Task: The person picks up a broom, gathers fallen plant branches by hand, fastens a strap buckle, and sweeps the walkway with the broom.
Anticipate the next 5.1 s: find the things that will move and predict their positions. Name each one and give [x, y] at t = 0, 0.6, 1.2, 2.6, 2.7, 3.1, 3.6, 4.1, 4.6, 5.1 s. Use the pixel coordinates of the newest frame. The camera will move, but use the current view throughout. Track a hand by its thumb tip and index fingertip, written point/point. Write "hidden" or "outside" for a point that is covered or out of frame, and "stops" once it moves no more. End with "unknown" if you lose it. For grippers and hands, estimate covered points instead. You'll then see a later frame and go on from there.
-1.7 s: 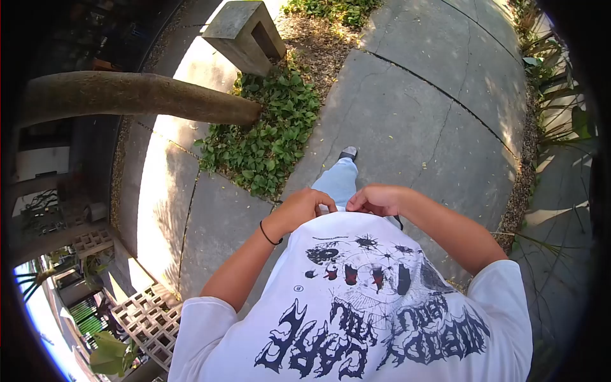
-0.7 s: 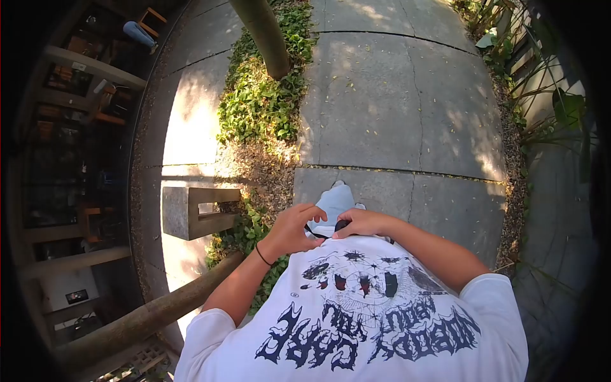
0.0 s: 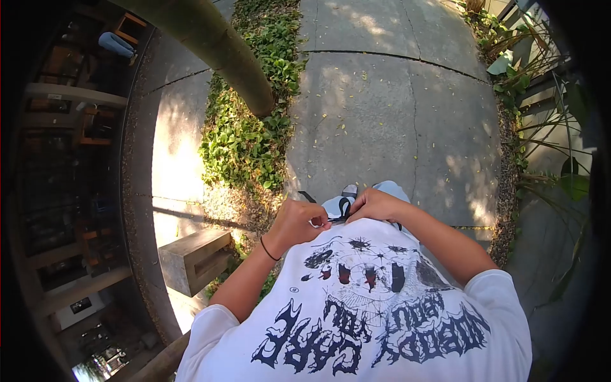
left hand: [328, 226]/[321, 222] [383, 52]/[387, 46] outside outside outside outside outside outside outside outside
right hand: [349, 224]/[353, 222] [398, 51]/[399, 53] outside outside outside outside outside outside outside outside

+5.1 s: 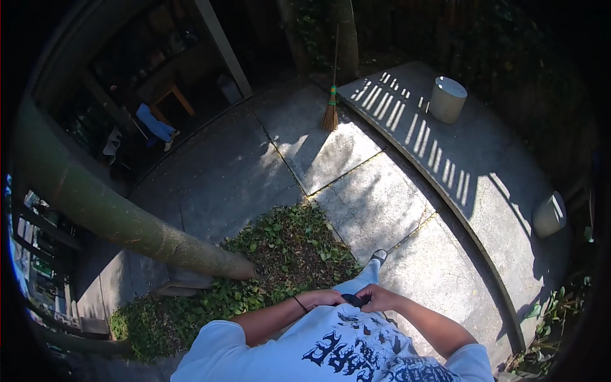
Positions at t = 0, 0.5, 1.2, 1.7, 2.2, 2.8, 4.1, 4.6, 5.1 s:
left hand: [349, 306]/[348, 310] [391, 204]/[393, 210] [395, 103]/[397, 109] [367, 74]/[367, 78] [351, 57]/[347, 58] [349, 56]/[344, 56] [354, 52]/[350, 54] [357, 53]/[355, 56] [352, 59]/[354, 60]
right hand: [361, 310]/[357, 309] [405, 198]/[403, 199] [410, 106]/[403, 107] [381, 71]/[380, 74] [360, 59]/[358, 61] [358, 53]/[356, 56] stops

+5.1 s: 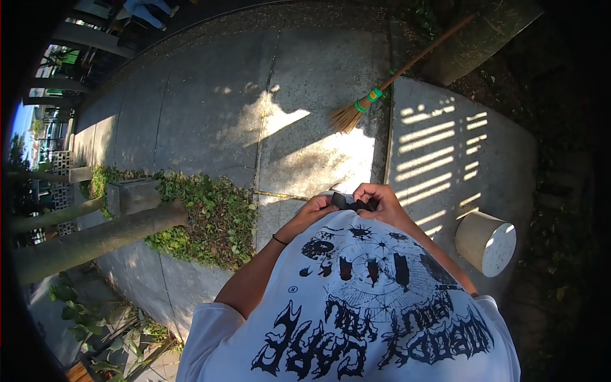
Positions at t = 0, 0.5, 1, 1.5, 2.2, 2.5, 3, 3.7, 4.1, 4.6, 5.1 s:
left hand: [337, 207]/[344, 207] [337, 195]/[340, 205] [321, 184]/[321, 194] [319, 187]/[317, 197] [274, 183]/[279, 190] [347, 200]/[341, 211] [354, 212]/[347, 219] [355, 217]/[349, 222] [355, 214]/[346, 223] [357, 212]/[347, 221] [363, 213]/[352, 220]
right hand: [356, 212]/[359, 206] [369, 202]/[371, 182] [373, 212]/[378, 201] [382, 217]/[381, 221] [398, 205]/[385, 192] [371, 224]/[366, 206] [367, 225]/[380, 198] [372, 227]/[385, 199] [372, 225]/[387, 198] [370, 224]/[385, 195] [365, 223]/[373, 195]

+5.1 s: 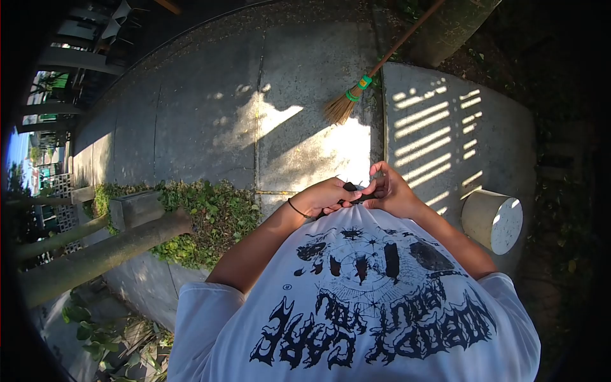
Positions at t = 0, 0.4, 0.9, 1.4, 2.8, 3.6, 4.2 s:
straw broom with wooden handle and green binding: [373, 73] [373, 73] [373, 73] [373, 73] [368, 81] [371, 92] [370, 96]
left hand: [361, 195]/[351, 202] [351, 175]/[349, 176] [328, 149]/[333, 149] [324, 141]/[320, 140] outside [295, 162]/[295, 168] [305, 171]/[306, 177]
right hand: [365, 205]/[370, 176] [355, 189]/[361, 165] [337, 162]/[334, 159] [338, 131]/[339, 132] [366, 16]/[362, 23] [352, 38]/[353, 40] [353, 44]/[354, 46]

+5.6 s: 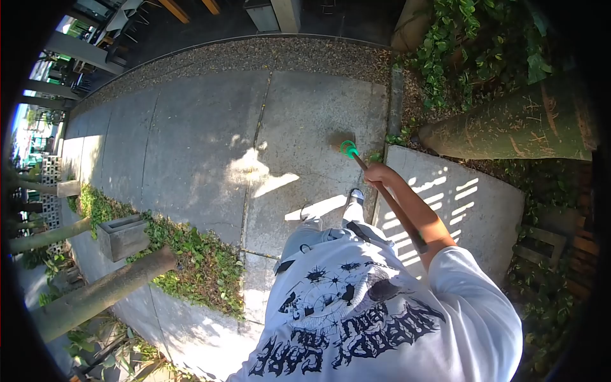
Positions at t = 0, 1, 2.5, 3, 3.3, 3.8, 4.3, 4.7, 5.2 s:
straw broom with wooden handle and green binding: [372, 177] [354, 201] [565, 237] [572, 221] [568, 233] [572, 256] [553, 290] [575, 265] [562, 303]
left hand: [288, 297]/[289, 297] [392, 306]/[421, 276] [552, 249]/[550, 244] [553, 232]/[552, 232] [554, 236]/[552, 235] [557, 256]/[557, 253] [537, 294]/[539, 290] [563, 268]/[565, 262] [550, 307]/[551, 304]
right hand: [367, 177]/[370, 179] [353, 196]/[355, 203] [572, 257]/[571, 266] unknown

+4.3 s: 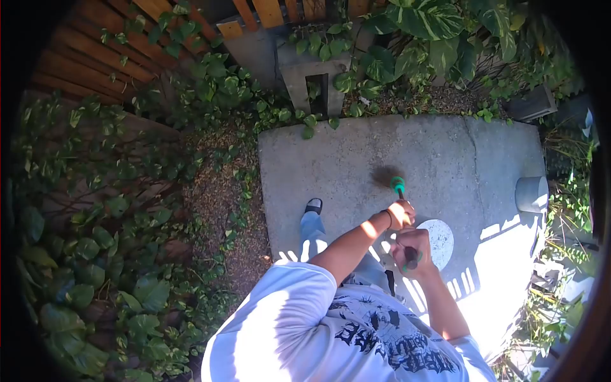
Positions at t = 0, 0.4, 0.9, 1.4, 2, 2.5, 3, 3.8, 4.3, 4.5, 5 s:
straw broom with wooden handle and green binding: [403, 210] [332, 152] [443, 159] [470, 160] [491, 144] [541, 171] [537, 200] [540, 246] [547, 200] [543, 196] [569, 252]
left hand: [407, 221]/[401, 217] [349, 173]/[335, 175] [443, 193]/[437, 191] [453, 185]/[448, 176] [469, 162]/[466, 156] [523, 192]/[521, 187] [517, 216]/[518, 211] [520, 251]/[522, 245] [531, 201]/[531, 195] [527, 197]/[528, 192] [557, 259]/[556, 254]
right hand: [392, 249]/[407, 252] [380, 162]/[393, 180] [490, 166]/[489, 195] [497, 172]/[497, 185] [530, 180]/[520, 186] [576, 183]/[569, 195] [557, 190]/[555, 198] [557, 250]/[552, 255] [560, 219]/[556, 221] [557, 210]/[555, 212] [582, 241]/[582, 245]

